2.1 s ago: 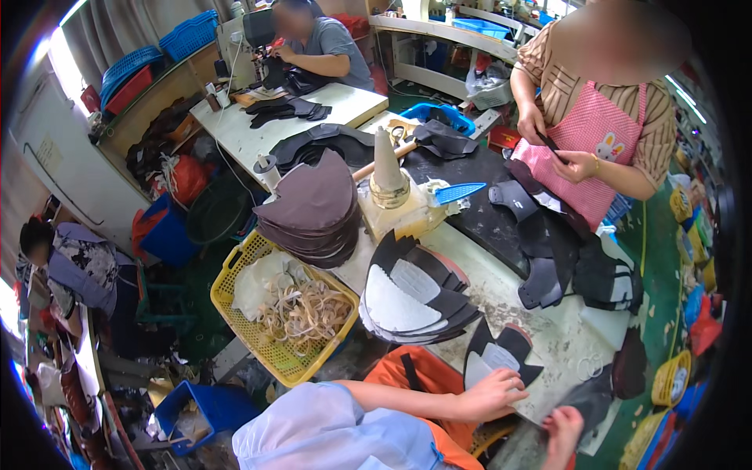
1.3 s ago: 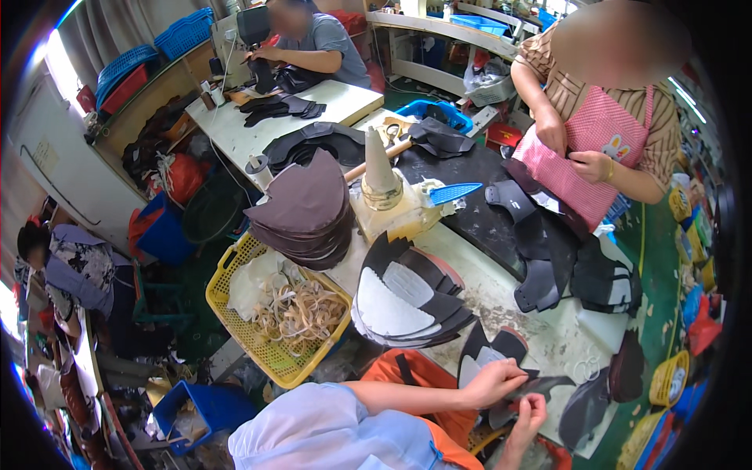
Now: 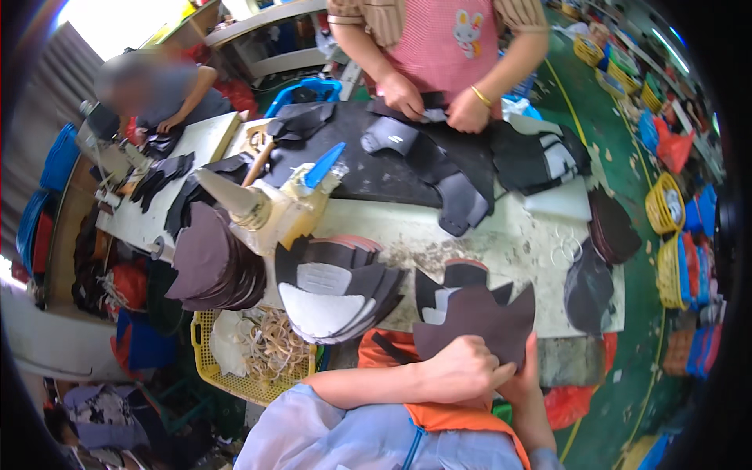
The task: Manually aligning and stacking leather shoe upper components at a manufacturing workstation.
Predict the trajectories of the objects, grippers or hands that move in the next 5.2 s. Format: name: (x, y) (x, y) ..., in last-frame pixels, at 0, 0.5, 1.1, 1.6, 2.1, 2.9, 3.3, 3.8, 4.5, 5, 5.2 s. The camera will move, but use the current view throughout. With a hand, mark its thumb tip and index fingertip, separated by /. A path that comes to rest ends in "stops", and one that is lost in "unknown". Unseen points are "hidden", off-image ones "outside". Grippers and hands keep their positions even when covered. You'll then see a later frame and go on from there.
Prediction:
dark brown lining piece: (482, 325) (492, 336) (457, 306) (464, 300) (464, 300) (464, 300) hidden hidden hidden hidden hidden
dark brown lining piece: (589, 291) (589, 291) (589, 291) (589, 291) (589, 291) (589, 291) (588, 284) (540, 308) (516, 320) (451, 317) (483, 342)
black shoe upper with white toe patch: (324, 291) (324, 291) (324, 291) (324, 291) (324, 291) (419, 265) (460, 297) stops
clear plastic backing film: hidden hidden hidden hidden hidden hidden hidden hidden (513, 331) (485, 370) hidden
left hand: (495, 385)/(503, 367) (450, 326)/(454, 315) (417, 294)/(410, 296) (464, 327)/(469, 288) (368, 321)/(361, 275) (431, 321)/(444, 291) (479, 348)/(489, 316) (507, 311)/(511, 294) (490, 298)/(496, 295) (456, 279)/(465, 283) (496, 395)/(499, 373)
right hand: (537, 333)/(491, 328) (544, 351)/(512, 325) (487, 306)/(493, 305) (485, 303)/(499, 298) (457, 318)/(461, 276) (575, 313)/(579, 304) (579, 314)/(582, 313) (512, 311)/(513, 314) (516, 333)/(520, 343) (511, 362)/(512, 356) (533, 347)/(493, 336)

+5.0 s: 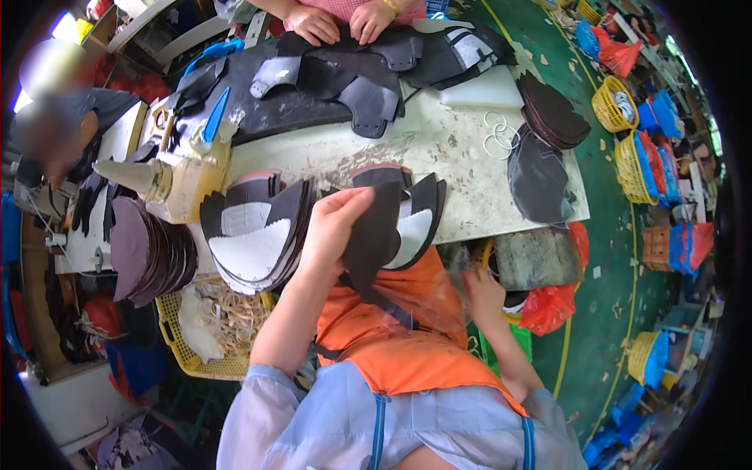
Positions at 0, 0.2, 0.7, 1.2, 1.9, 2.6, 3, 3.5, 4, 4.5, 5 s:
dark brown lining piece: (374, 235) (418, 256) (394, 238) (386, 223) (385, 219) hidden hidden hidden hidden hidden hidden
dark brown lining piece: (538, 179) (538, 179) (538, 179) (538, 179) (538, 179) (538, 179) (537, 174) (461, 222) (414, 223) (381, 210) (408, 231)
black shoe upper with white toe patch: (249, 229) (249, 229) (249, 229) (249, 229) (251, 225) (390, 221) (399, 219) (388, 198) stops
left hand: (368, 191)/(381, 194) (449, 314)/(446, 287) (348, 240)/(336, 228) (344, 226)/(332, 205) (269, 289)/(252, 242) (400, 275)/(412, 256) (398, 274)/(417, 257) (418, 236)/(418, 225) (395, 209)/(399, 209) (374, 177)/(380, 177) (430, 289)/(453, 267)
right hand: (470, 274)/(469, 267) (482, 252)/(434, 247) (432, 235)/(433, 218) (416, 212)/(426, 207) (522, 207)/(529, 184) (523, 217)/(523, 205) (527, 207)/(530, 203) (430, 238)/(427, 237) (437, 266)/(442, 266) (425, 286)/(421, 282) (465, 203)/(411, 212)

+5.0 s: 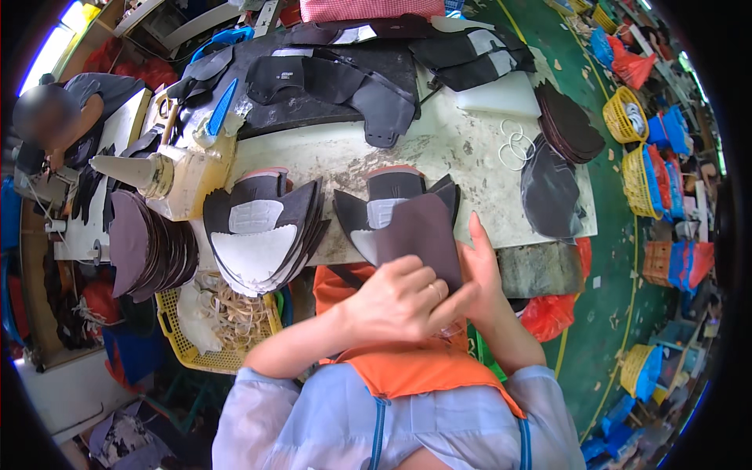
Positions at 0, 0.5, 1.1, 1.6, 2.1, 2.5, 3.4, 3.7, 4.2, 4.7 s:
dark brown lining piece: (419, 241) (421, 244) (408, 232) (398, 235) (400, 227) (397, 220) (398, 220) (398, 220) hidden hidden
dark brown lining piece: (550, 190) (550, 190) (550, 190) (550, 190) (550, 190) (550, 190) (550, 190) (550, 190) (535, 205) (468, 224)
black shoe upper with white toe patch: (255, 227) (255, 227) (255, 227) (255, 227) (255, 227) (255, 227) (266, 233) (261, 230) (398, 223) (398, 214)
left hand: (439, 303)/(465, 283) (380, 239)/(383, 216) (351, 232)/(348, 208) (349, 236)/(342, 242) (352, 222)/(342, 227) (424, 267)/(431, 226) (265, 296)/(264, 266) (264, 277)/(265, 250) (425, 281)/(429, 248) (439, 242)/(448, 212)
right hand: (480, 215)/(424, 221) (498, 209)/(443, 198) (473, 224)/(477, 195) (444, 237)/(439, 226) (440, 217)/(434, 207) (447, 210)/(446, 201) (531, 221)/(536, 204) (537, 219)/(537, 219) (519, 213)/(515, 215) (452, 224)/(448, 221)

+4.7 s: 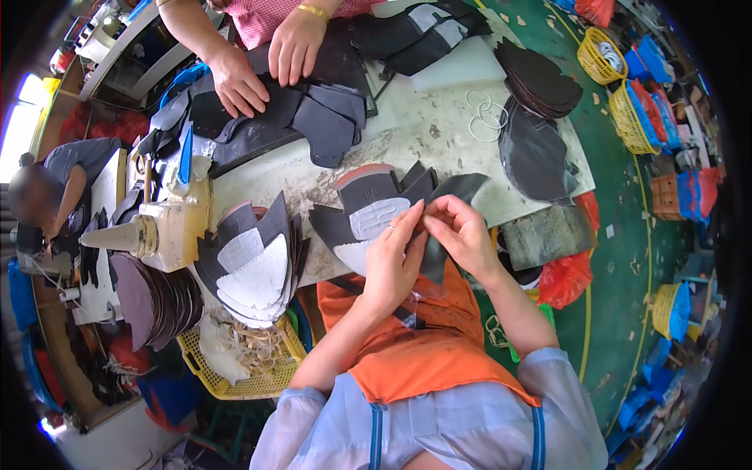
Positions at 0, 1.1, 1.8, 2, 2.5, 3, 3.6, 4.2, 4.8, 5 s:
dark brown lining piece: (449, 211) (419, 224) (431, 273) (434, 264) (390, 248) (367, 232) (377, 225) (377, 225) hidden hidden
dark brown lining piece: (535, 153) (535, 153) (535, 153) (535, 153) (535, 153) (535, 153) (535, 153) (535, 153) (478, 179) (450, 196)
black shoe upper with white toe patch: (248, 256) (248, 256) (248, 256) (248, 256) (248, 256) (248, 256) (248, 256) (254, 268) (375, 231) (366, 228)
left hand: (421, 237)/(422, 205) (381, 213)/(385, 203) (435, 327)/(430, 307) (379, 287)/(418, 289) (345, 248)/(343, 252) (330, 228)/(322, 233) (374, 278)/(352, 233) (293, 305)/(283, 268) (410, 287)/(420, 249) (428, 261)/(423, 227)
right hand: (430, 216)/(426, 213) (426, 236)/(434, 234) (462, 217)/(413, 228) (463, 223)/(425, 210) (437, 221)/(436, 225) (409, 214)/(418, 208) (470, 169)/(480, 155) (529, 185)/(529, 179) (474, 212)/(473, 210) (438, 239)/(434, 236)

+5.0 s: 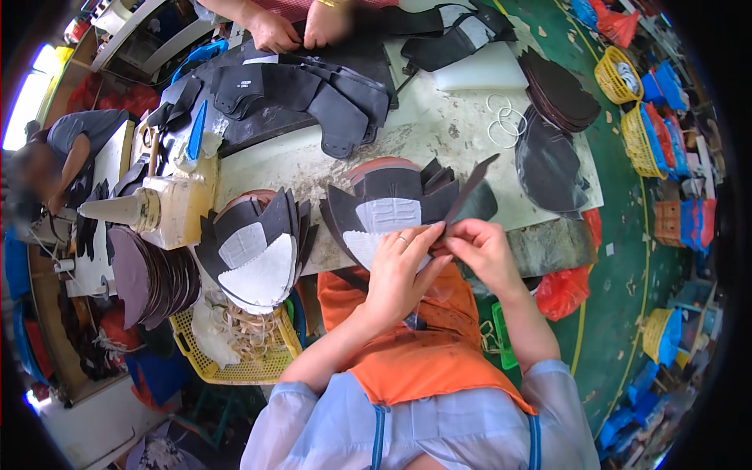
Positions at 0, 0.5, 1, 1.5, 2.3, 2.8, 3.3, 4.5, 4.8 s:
dark brown lining piece: (468, 197) (450, 221) (452, 208) (400, 223) (449, 242) (394, 226) stops
black shoe upper with white toe patch: (249, 253) (249, 253) (249, 253) (249, 253) (249, 253) (249, 253) (249, 253) (248, 226) (257, 242)
clear plastic backing film: hidden (435, 235) (451, 252) (495, 225) hidden hidden hidden hidden hidden
left hand: (438, 261)/(437, 226) (423, 228)/(428, 216) (429, 234)/(432, 221) (356, 191)/(370, 183) (383, 243)/(394, 224) (341, 212)/(331, 219) (409, 250)/(411, 214) (259, 275)/(253, 256) (286, 275)/(280, 256)
right hand: (450, 239)/(446, 236) (438, 238)/(434, 238) (454, 221)/(455, 207) (528, 210)/(524, 198) (535, 247)/(481, 215) (430, 229)/(446, 238) (439, 216)/(460, 215) (534, 198)/(536, 190) (538, 198)/(540, 197)

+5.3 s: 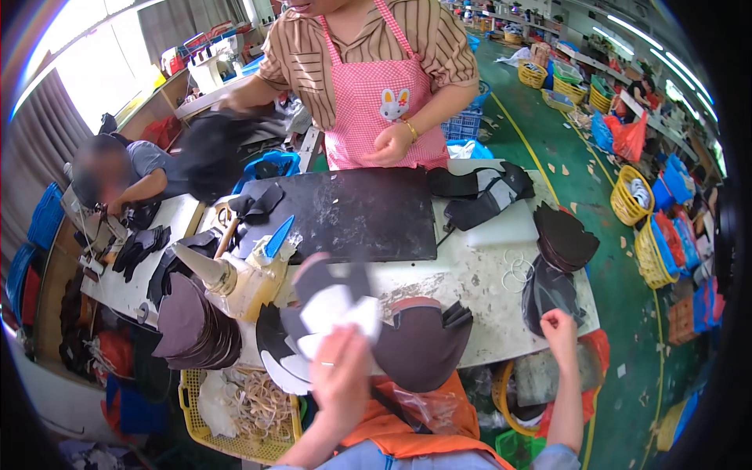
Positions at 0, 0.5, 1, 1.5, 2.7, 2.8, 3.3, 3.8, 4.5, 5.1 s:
dark brown lining piece: (550, 297) (511, 316) (476, 311) (467, 310) (432, 326) (463, 329) (458, 347) (427, 358) (419, 345) (419, 344)
black shoe upper with white toe patch: (335, 315) (429, 339) (443, 355) (443, 355) (443, 355) (443, 355) (443, 355) (443, 355) hidden hidden
left hand: (362, 359)/(363, 341) (442, 377)/(449, 354) (440, 328)/(440, 321) (436, 313)/(443, 314) (435, 318)/(441, 314) (457, 359)/(467, 352) (406, 346)/(443, 347) (386, 357)/(387, 357) (394, 337)/(392, 326) (329, 369)/(326, 339)
right hand: (545, 322)/(544, 322) (482, 338)/(480, 337) (460, 331)/(456, 331) (450, 326)/(449, 323) (478, 358)/(471, 355) (483, 345)/(453, 349) unknown

